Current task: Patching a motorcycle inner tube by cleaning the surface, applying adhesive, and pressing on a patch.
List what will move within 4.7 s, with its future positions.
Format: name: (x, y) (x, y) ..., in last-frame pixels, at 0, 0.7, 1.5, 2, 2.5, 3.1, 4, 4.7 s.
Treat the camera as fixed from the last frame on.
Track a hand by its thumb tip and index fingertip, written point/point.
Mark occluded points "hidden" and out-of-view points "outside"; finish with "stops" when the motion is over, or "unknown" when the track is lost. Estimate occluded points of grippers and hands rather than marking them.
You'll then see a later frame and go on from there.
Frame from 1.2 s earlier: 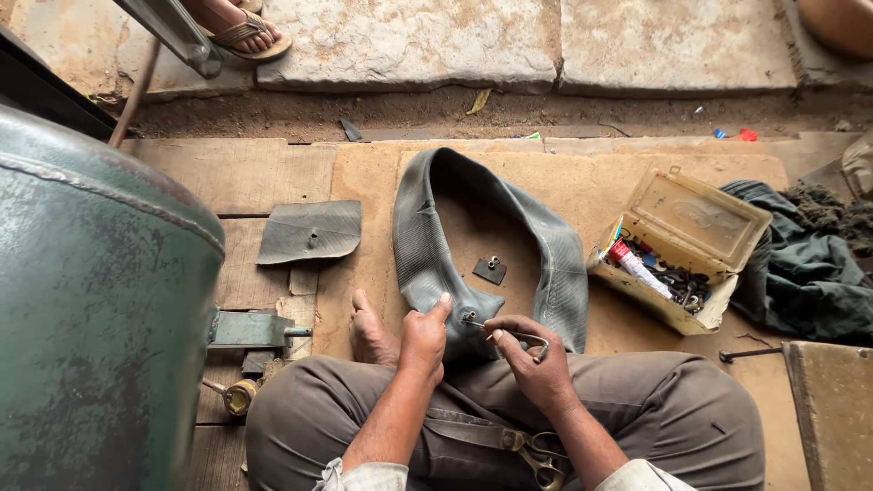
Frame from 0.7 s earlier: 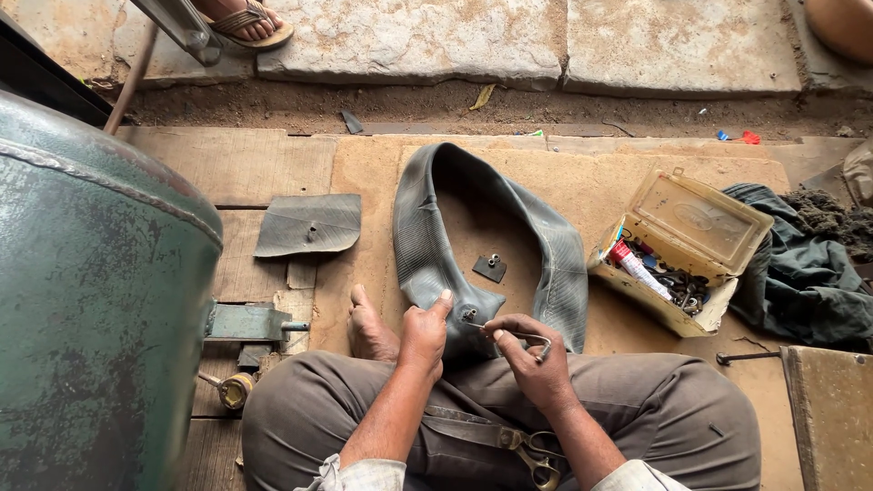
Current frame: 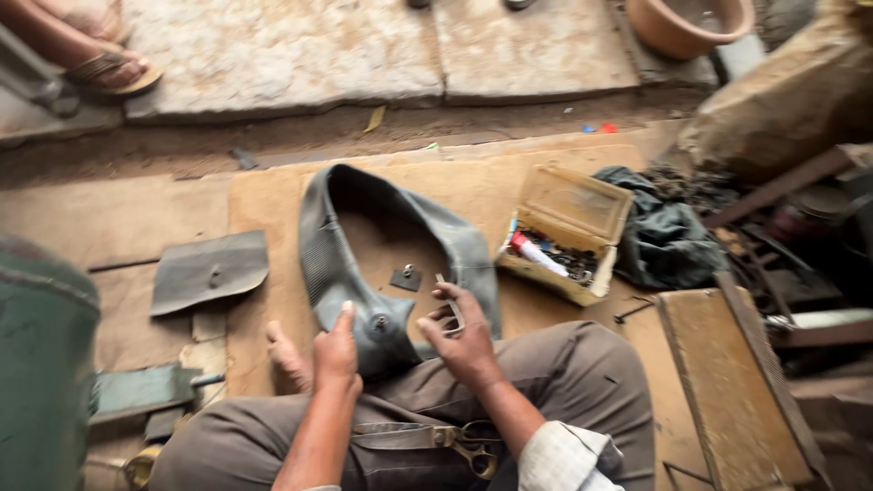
small black rubber patch: (405, 280) (405, 280) (405, 280) (405, 280) (405, 280) (401, 276) hidden (398, 348)
left hand: (345, 305)/(353, 320) (355, 302)/(354, 309) (332, 288)/(292, 294) (309, 301)/(283, 295) (321, 300)/(292, 289) (327, 297)/(299, 286) (325, 295)/(297, 289) (401, 353)/(400, 330)
right hand: (425, 317)/(439, 285) (587, 237)/(580, 225) (631, 310)/(627, 297) (506, 319)/(504, 309) (426, 279)/(424, 273) (407, 269)/(418, 262) (409, 273)/(416, 274) (422, 349)/(421, 358)

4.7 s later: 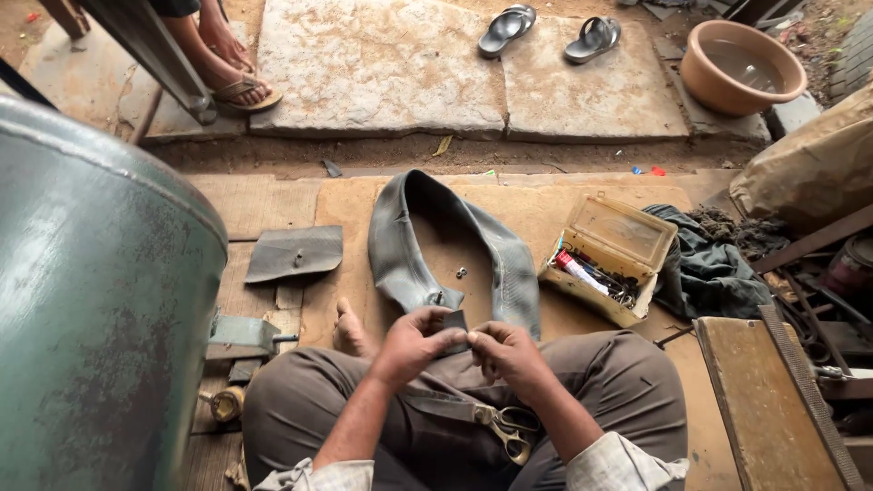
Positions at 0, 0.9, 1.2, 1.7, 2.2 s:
small black rubber patch: (453, 327) (364, 294) (338, 291) (384, 272) (390, 270)
brass-handled scissors: (483, 415) (482, 420) (468, 400) (479, 350) (489, 346)
left hand: (456, 329)/(457, 312) (378, 283)/(368, 289) (332, 268)/(333, 291) (376, 279)/(376, 288) (379, 281)/(383, 281)
right hand: (473, 333)/(471, 342) (510, 448)/(507, 423) (490, 428)/(492, 417) (456, 373)/(476, 377) (472, 372)/(488, 387)

